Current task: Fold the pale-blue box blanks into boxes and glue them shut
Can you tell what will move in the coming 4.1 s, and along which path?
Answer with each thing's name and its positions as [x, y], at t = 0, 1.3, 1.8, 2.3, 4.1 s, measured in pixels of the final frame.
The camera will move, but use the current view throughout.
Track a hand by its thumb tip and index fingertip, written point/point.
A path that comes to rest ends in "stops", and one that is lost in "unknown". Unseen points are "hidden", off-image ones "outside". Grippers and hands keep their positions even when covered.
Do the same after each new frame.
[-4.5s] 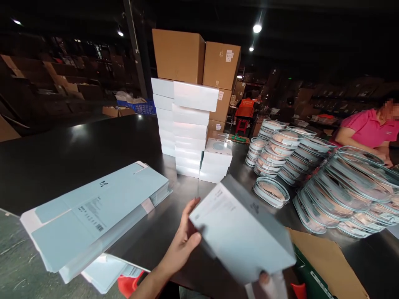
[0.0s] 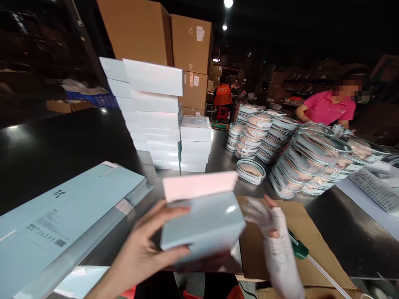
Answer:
pale-blue box: [203, 220] [204, 259] [205, 273] [210, 276] [179, 236]
green hot glue gun: [294, 245] hidden [286, 241] [278, 231] [278, 231]
bundle of oval blue-rimmed items: [251, 171] [251, 171] [251, 171] [251, 171] [241, 165]
left hand: [180, 239]/[182, 211] [199, 293]/[202, 254] outside/[185, 259] outside/[192, 266] [152, 244]/[163, 230]

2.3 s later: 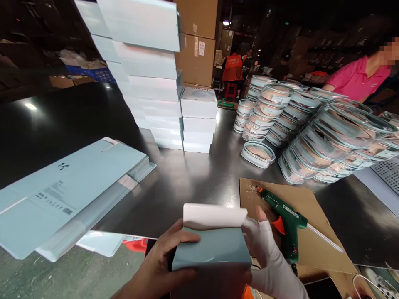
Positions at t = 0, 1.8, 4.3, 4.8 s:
pale-blue box: [212, 253] [179, 215] [220, 194] [213, 204]
bundle of oval blue-rimmed items: [258, 154] [250, 146] hidden hidden
left hand: [192, 273]/[194, 241] [148, 222]/[165, 208] [211, 214]/[212, 189] [201, 211]/[203, 187]
right hand: [243, 265]/[242, 213] [263, 149]/[261, 149] unknown

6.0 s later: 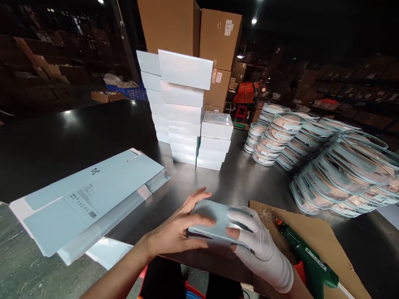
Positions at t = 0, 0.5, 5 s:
pale-blue box: [217, 228] hidden [220, 118]
pale-blue box: [89, 195] [89, 195] [213, 270]
green hot glue gun: [307, 259] [307, 259] [309, 282]
left hand: [206, 238]/[212, 226] [193, 210]/[193, 190] [191, 286]/[200, 251]

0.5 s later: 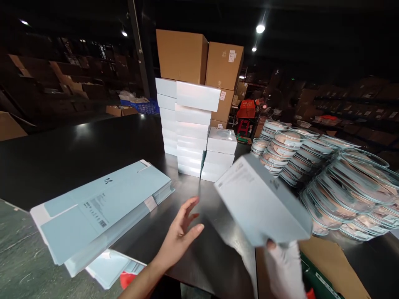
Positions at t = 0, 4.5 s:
pale-blue box: [103, 206] [216, 293]
green hot glue gun: [315, 281] outside
left hand: [199, 223]/[198, 203] outside/[203, 268]

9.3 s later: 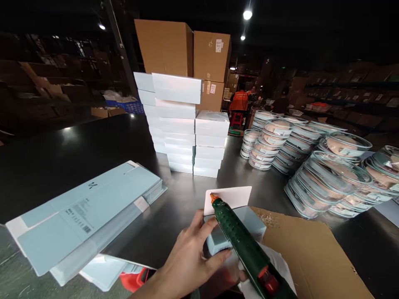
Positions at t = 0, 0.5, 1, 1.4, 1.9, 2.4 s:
pale-blue box: [231, 228] [226, 237] [224, 234] [223, 239] [218, 234] [268, 132]
green hot glue gun: hidden [301, 258] [307, 261] stops
left hand: [224, 248]/[226, 222] [213, 244]/[215, 220] [205, 254]/[213, 229] [204, 251]/[198, 219] [201, 238]/[206, 230] [175, 216]/[180, 207]

